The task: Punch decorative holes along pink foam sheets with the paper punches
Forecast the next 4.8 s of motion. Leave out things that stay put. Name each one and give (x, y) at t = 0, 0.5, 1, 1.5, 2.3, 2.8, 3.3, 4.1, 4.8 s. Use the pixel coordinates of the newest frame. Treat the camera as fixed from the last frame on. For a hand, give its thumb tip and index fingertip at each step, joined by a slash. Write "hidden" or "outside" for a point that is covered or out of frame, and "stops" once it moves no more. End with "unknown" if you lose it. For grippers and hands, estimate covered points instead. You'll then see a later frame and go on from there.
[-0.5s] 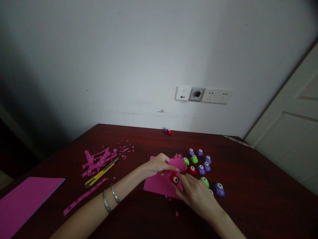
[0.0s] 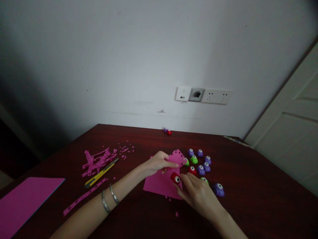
small pink foam piece with punched holes: (176, 160) (173, 163) (167, 171) stops
red paper punch: (175, 179) (177, 176) (181, 172) (181, 171) (181, 170) (181, 171) (191, 161) (208, 161) (222, 172)
left hand: (180, 167)/(172, 169) (175, 161)/(170, 167) (166, 170)/(167, 170) (165, 162)/(167, 162) (176, 169)/(177, 169) (175, 171)/(177, 172) (147, 154)/(147, 155) (126, 148)/(125, 150) (129, 146)/(130, 147)
right hand: (177, 185)/(179, 185) (180, 182)/(179, 180) (183, 171)/(183, 179) (183, 170)/(182, 178) (182, 168)/(181, 176) (181, 168)/(181, 177) (192, 163)/(191, 167) (209, 164)/(210, 165) (222, 172)/(225, 177)

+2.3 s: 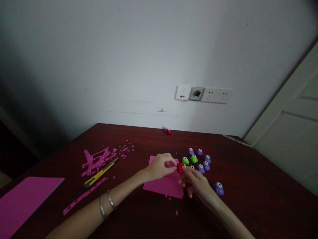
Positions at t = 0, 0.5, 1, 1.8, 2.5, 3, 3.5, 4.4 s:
red paper punch: (181, 169) (181, 170) (191, 160) (207, 160) (222, 171) stops
left hand: (176, 168)/(177, 168) (175, 170)/(176, 171) (147, 153)/(147, 154) (125, 148)/(124, 149) (128, 145)/(130, 146) (146, 143)/(147, 144) (165, 133)/(165, 133) (171, 132)/(169, 133)
right hand: (182, 167)/(181, 175) (181, 167)/(181, 176) (192, 162)/(191, 166) (209, 163)/(209, 165) (221, 171)/(225, 176) (223, 168)/(228, 177) (224, 167)/(225, 173) (221, 168)/(224, 175)

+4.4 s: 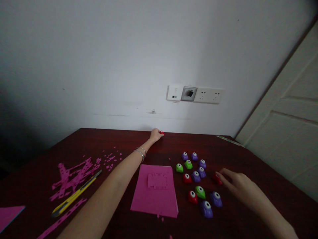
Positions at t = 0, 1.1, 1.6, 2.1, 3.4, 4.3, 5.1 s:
small pink foam piece with punched holes: (158, 181) (158, 181) (158, 180) (159, 180) (163, 165) (165, 167) (166, 168)
red paper punch: (162, 133) (156, 178) (162, 183) (171, 192) (171, 189) (173, 187) (174, 187)
left hand: (164, 135)/(162, 136) (159, 179)/(159, 170) (161, 182)/(165, 178) (153, 181)/(153, 176) (160, 169)/(157, 170) (161, 170)/(159, 173) (162, 172)/(160, 174)
right hand: (218, 175)/(220, 182) (177, 179)/(173, 180) (163, 177)/(168, 189) (172, 188)/(173, 194) (171, 185)/(172, 192) (172, 184)/(175, 194) (172, 183)/(177, 194)

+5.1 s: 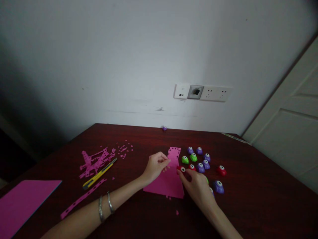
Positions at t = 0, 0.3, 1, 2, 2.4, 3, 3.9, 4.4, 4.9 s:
small pink foam piece with punched holes: (173, 157) (175, 160) (170, 168) (169, 170) (169, 170) (169, 170) (171, 166) stops
red paper punch: (181, 170) (181, 170) (174, 178) (174, 180) stops
left hand: (170, 160)/(168, 162) (172, 162)/(169, 164) (169, 174)/(167, 165) (167, 183)/(173, 172) (167, 182)/(174, 172) (168, 180)/(173, 168) (179, 177)/(171, 185) (180, 179)/(168, 183) (178, 179)/(167, 180)
right hand: (179, 170)/(183, 180) (178, 171)/(183, 180) (173, 179)/(177, 186) (177, 185)/(173, 181) (177, 186)/(173, 181) (176, 186)/(175, 179) (171, 175)/(180, 186) (168, 179)/(180, 186) (170, 177)/(182, 186)

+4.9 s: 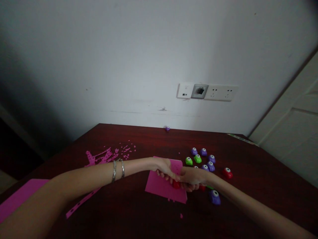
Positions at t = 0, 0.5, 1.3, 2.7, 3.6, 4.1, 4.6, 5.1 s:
small pink foam piece with punched holes: (174, 167) (173, 170) (172, 171) (172, 163) stops
red paper punch: (176, 184) (176, 180) (177, 179) (180, 175) (181, 174) (182, 173) (183, 172) (184, 171)
left hand: (181, 181)/(170, 182) (173, 172)/(173, 170) (173, 167)/(172, 163) (178, 167)/(175, 170) (178, 165)/(175, 168) (180, 168)/(176, 169) (180, 167)/(176, 171) (180, 167)/(175, 172)
right hand: (173, 179)/(185, 188) (172, 180)/(181, 186) (175, 182)/(179, 184) (179, 179)/(184, 181) (180, 179)/(185, 181) (182, 178)/(187, 180) (183, 177)/(189, 179) (183, 177)/(189, 178)

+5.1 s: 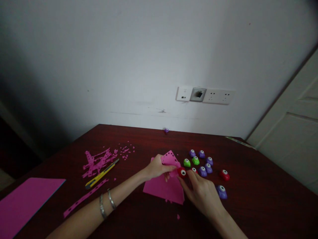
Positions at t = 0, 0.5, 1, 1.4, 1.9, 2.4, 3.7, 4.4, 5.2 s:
small pink foam piece with punched holes: (171, 162) (170, 162) (170, 161) (166, 157) (166, 168) stops
red paper punch: (182, 173) (182, 172) (183, 171) (186, 170) (192, 164) (215, 167) (221, 178) (220, 179) hidden
purple paper punch: (166, 131) (166, 131) (166, 131) (166, 131) (166, 131) (166, 131) (166, 131) (168, 129) (164, 123)
left hand: (178, 168)/(173, 173) (178, 169)/(173, 172) (178, 168)/(173, 172) (174, 162)/(169, 167) (169, 172)/(167, 175) (167, 170)/(167, 157) (159, 140)/(160, 137) (169, 132)/(167, 131) (165, 126)/(164, 126)
right hand: (181, 178)/(187, 180) (182, 177)/(187, 181) (182, 177)/(187, 177) (185, 175)/(190, 177) (190, 168)/(195, 176) (213, 169)/(214, 174) (223, 179)/(224, 181) (228, 182)/(215, 170) (207, 168)/(211, 176)

